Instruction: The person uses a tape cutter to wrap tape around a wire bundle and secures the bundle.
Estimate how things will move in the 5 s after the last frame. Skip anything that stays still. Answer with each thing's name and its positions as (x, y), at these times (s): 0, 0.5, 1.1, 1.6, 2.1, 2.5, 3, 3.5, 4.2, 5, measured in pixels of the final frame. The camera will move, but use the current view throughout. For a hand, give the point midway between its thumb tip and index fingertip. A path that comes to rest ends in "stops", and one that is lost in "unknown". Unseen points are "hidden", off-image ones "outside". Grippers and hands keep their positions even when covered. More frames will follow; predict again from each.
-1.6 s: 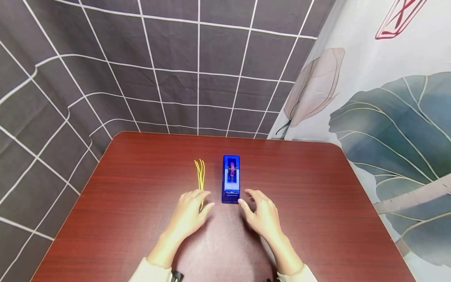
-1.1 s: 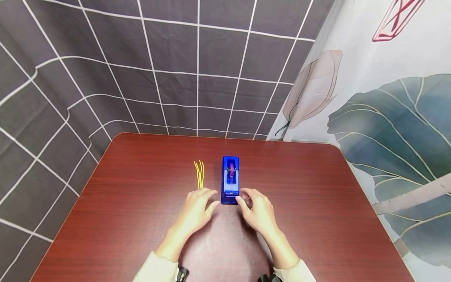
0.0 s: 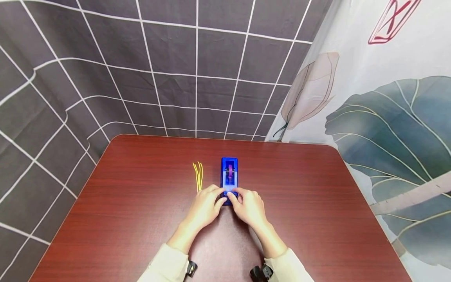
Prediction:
right hand: (233, 193) (231, 192) (231, 192) (232, 192) (231, 195) (232, 197) (232, 200) (232, 200) (231, 204) (232, 209)

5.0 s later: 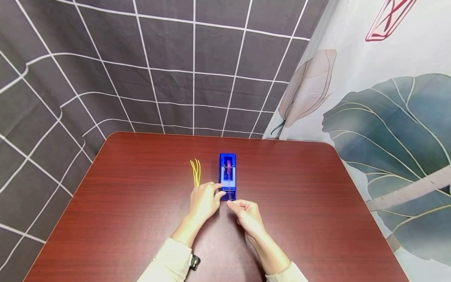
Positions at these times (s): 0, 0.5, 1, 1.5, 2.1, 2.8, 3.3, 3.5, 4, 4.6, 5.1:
left hand: (226, 190) (226, 190) (227, 190) (227, 186) (226, 186) (227, 187) (227, 187) (227, 187) (225, 188) (201, 188) (193, 195)
right hand: (230, 207) (230, 209) (230, 210) (231, 208) (230, 208) (230, 211) (230, 214) stops

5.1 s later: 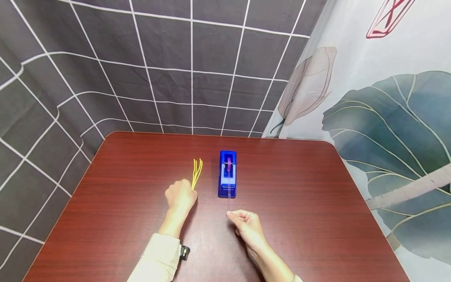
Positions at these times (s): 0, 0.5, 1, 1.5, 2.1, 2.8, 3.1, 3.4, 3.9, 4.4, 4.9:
yellow wire bundle: (195, 183) (197, 185) (195, 187) (192, 187) (189, 186) (188, 187) (189, 189) (189, 189) (189, 191) (193, 199) (201, 202)
left hand: (192, 195) (192, 197) (191, 198) (186, 197) (185, 194) (181, 193) (181, 195) (182, 196) (180, 198) (182, 205) (191, 208)
right hand: (229, 217) (229, 217) (228, 217) (229, 216) (228, 216) (230, 216) (230, 216) (232, 216) (232, 213) (234, 208) (232, 206)

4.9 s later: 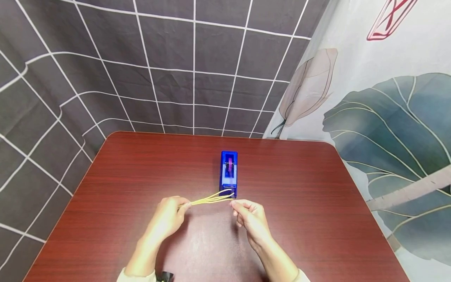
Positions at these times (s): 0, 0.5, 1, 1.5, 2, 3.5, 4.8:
yellow wire bundle: (202, 201) (218, 205) (225, 205) (230, 203) (235, 201) (237, 200) (238, 198)
left hand: (193, 207) (209, 210) (216, 209) (221, 207) (225, 204) stops

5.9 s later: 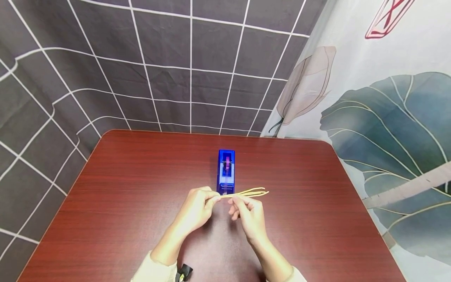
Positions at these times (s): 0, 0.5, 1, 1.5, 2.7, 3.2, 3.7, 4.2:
right hand: (234, 200) (243, 190) (234, 193) (233, 201) stops

